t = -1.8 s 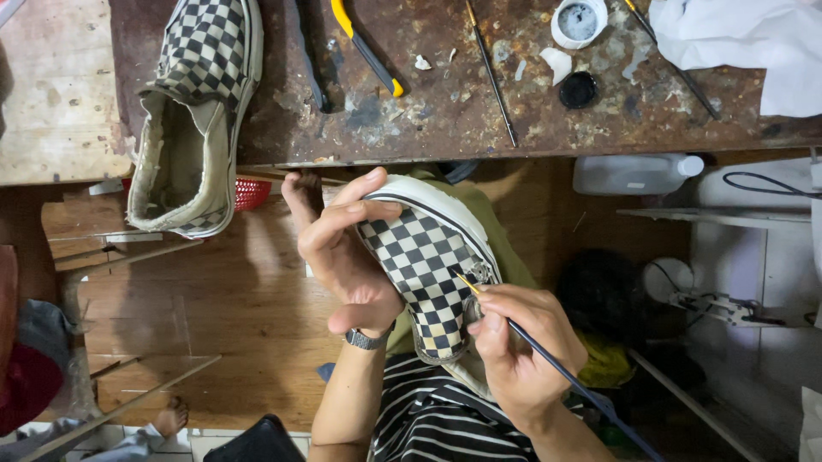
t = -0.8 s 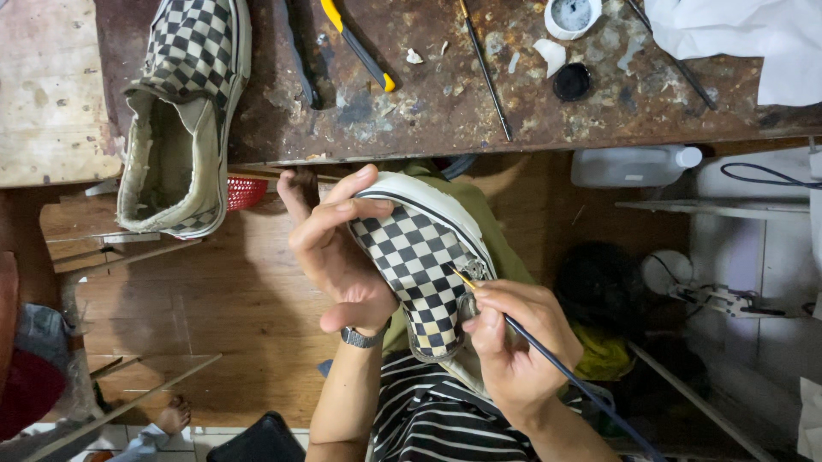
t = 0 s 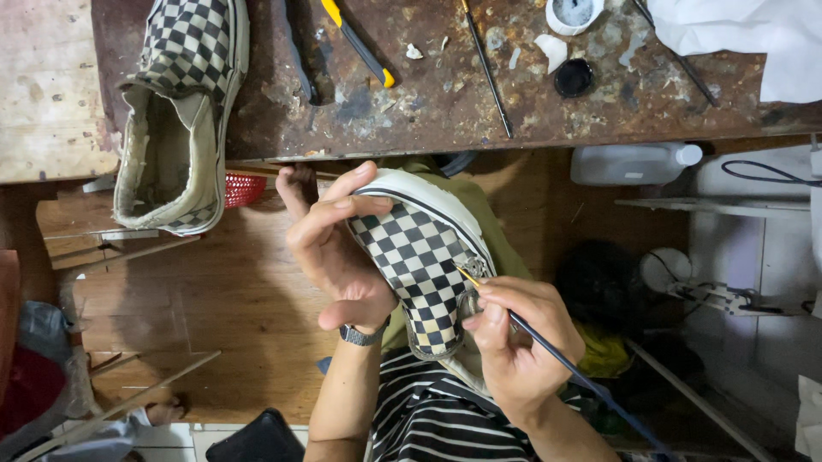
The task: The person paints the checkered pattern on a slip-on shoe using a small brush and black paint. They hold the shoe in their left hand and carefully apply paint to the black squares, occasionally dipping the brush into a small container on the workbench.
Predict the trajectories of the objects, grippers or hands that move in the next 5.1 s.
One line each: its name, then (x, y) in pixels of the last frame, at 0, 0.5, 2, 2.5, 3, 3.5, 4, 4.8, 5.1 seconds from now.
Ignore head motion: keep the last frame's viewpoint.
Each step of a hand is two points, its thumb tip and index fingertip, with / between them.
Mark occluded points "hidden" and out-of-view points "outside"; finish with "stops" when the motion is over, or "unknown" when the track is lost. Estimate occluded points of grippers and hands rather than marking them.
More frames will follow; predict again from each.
checkered slip-on shoe: (426, 272) (423, 275) (423, 280) (400, 320) (429, 349) (442, 293) (438, 294) (412, 299) (391, 305)
blue-handled paintbrush: (556, 355) (554, 362) (612, 367) (696, 304) (711, 316) outside outside (532, 89) (482, 72)
left hand: (321, 329)/(349, 211) (320, 333)/(349, 213) (310, 325)/(342, 206) (300, 308)/(348, 184) (315, 339)/(367, 200) (311, 312)/(352, 193) (314, 311)/(337, 211) (309, 308)/(341, 205) (302, 319)/(337, 207)
right hand: (496, 302)/(489, 293) (490, 306)/(485, 294) (539, 305)/(526, 295) (670, 249)/(665, 235) (663, 239)/(658, 219) (789, 202)/(763, 178) outside (536, 40)/(506, 6) (504, 28)/(483, 11)

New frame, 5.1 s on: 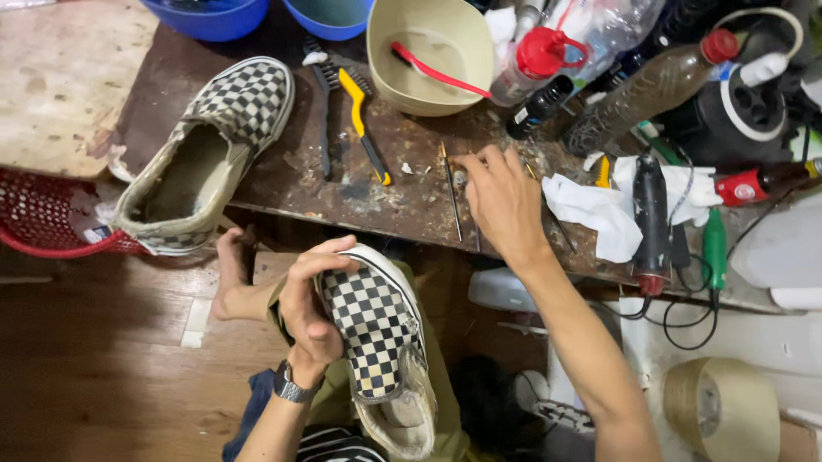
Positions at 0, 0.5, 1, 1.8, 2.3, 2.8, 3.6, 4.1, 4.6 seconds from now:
checkered slip-on shoe: (380, 346) (374, 348) (366, 348) (373, 338) (385, 336) (384, 330) (377, 335) (371, 336) (368, 328)
black-handled paintbrush: (452, 191) (451, 167) (463, 190) (588, 245) (586, 222) (572, 206) (600, 223) (521, 316) (502, 349)
left hand: (312, 343)/(343, 263) (310, 343)/(342, 261) (297, 348)/(339, 263) (324, 343)/(363, 262) (327, 338)/(381, 270) (327, 331)/(380, 268) (321, 340)/(371, 270) (318, 376)/(370, 280) (317, 370)/(371, 274)
right hand: (470, 180)/(458, 166) (454, 171)/(460, 160) (456, 182)/(452, 170) (591, 250)/(603, 214) (572, 211)/(570, 199) (538, 202)/(529, 210) (588, 220)/(567, 227) (489, 314)/(473, 311) (439, 326)/(429, 326)

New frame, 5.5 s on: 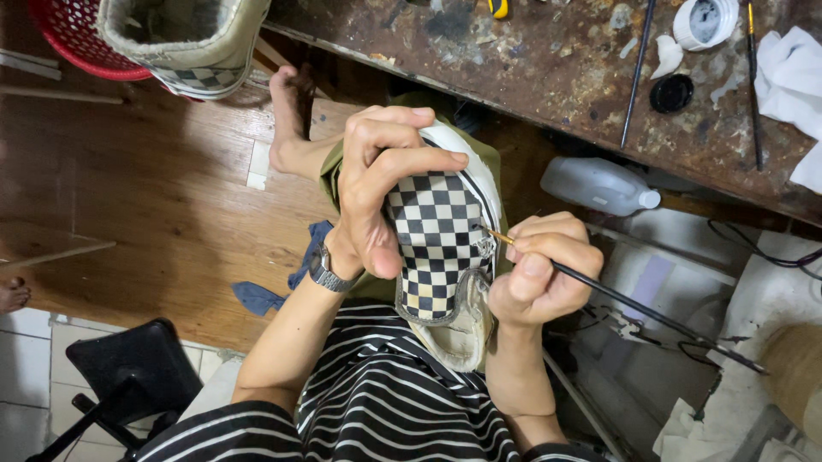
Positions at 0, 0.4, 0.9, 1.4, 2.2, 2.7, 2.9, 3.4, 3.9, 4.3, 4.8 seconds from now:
black-handled paintbrush: (619, 298) (620, 293) (615, 289) (610, 279) (618, 281) (615, 273) (621, 277) (621, 273) (624, 278) (617, 277) (642, 295)
right hand: (538, 255)/(532, 248) (541, 253)/(534, 246) (530, 251)/(524, 241) (524, 245)/(512, 237) (530, 248)/(521, 241) (526, 242)/(514, 235) (533, 246)/(521, 239) (533, 239)/(522, 237) (536, 242)/(523, 241) (532, 239)/(520, 236) (561, 254)/(542, 247)

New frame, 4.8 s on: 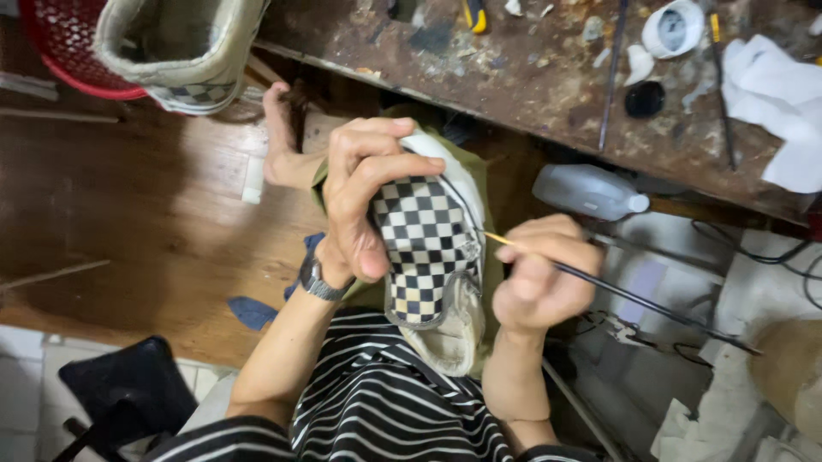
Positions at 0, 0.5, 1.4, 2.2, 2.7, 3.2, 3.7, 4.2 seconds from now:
checkered slip-on shoe: (432, 254) (438, 249) (445, 251) (441, 240) stops
black-handled paintbrush: (616, 291) (776, 117) (624, 279) (549, 327) (550, 328) (543, 326) stops
left hand: (363, 281)/(430, 166) (358, 274)/(423, 169) (355, 281)/(413, 178) stops
right hand: (539, 254)/(523, 250) (723, 104)/(701, 106) (601, 265)/(594, 259) (507, 282)/(502, 270) (509, 286)/(500, 274) (501, 282)/(494, 272) stops

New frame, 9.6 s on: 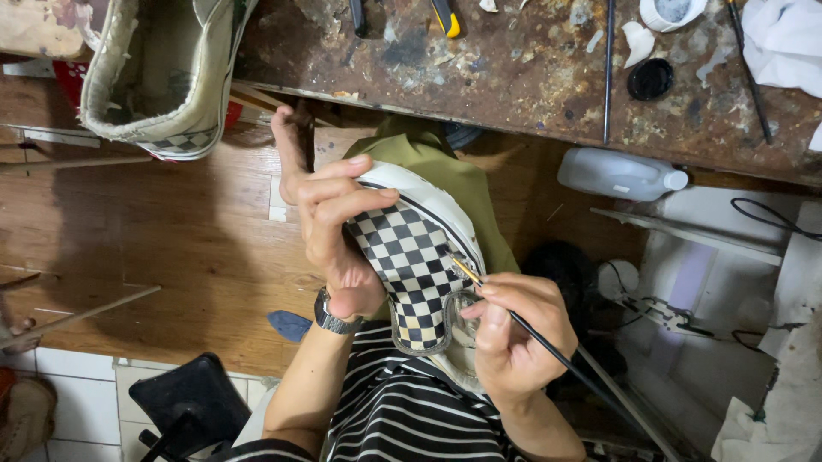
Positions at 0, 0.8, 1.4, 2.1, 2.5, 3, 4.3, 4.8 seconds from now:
checkered slip-on shoe: (417, 271) (442, 290) (455, 292) (465, 351) (453, 356) (427, 347) (413, 326) (430, 338)
black-handled paintbrush: (546, 345) (635, 351) (654, 313) (684, 270) (702, 225) (636, 149) (514, 154) (554, 141)
left hand: (327, 321)/(390, 194) (324, 338)/(366, 215) (245, 272)/(402, 217) outside/(400, 406) outside/(339, 454) outside (368, 311)/(406, 251) (405, 318)/(427, 260)
right hand: (501, 303)/(491, 291) (620, 332)/(615, 305) (642, 298)/(635, 272) (683, 262)/(676, 228) (677, 207)/(674, 179) (631, 145)/(614, 118) (494, 157)/(474, 137) (546, 143)/(522, 120)

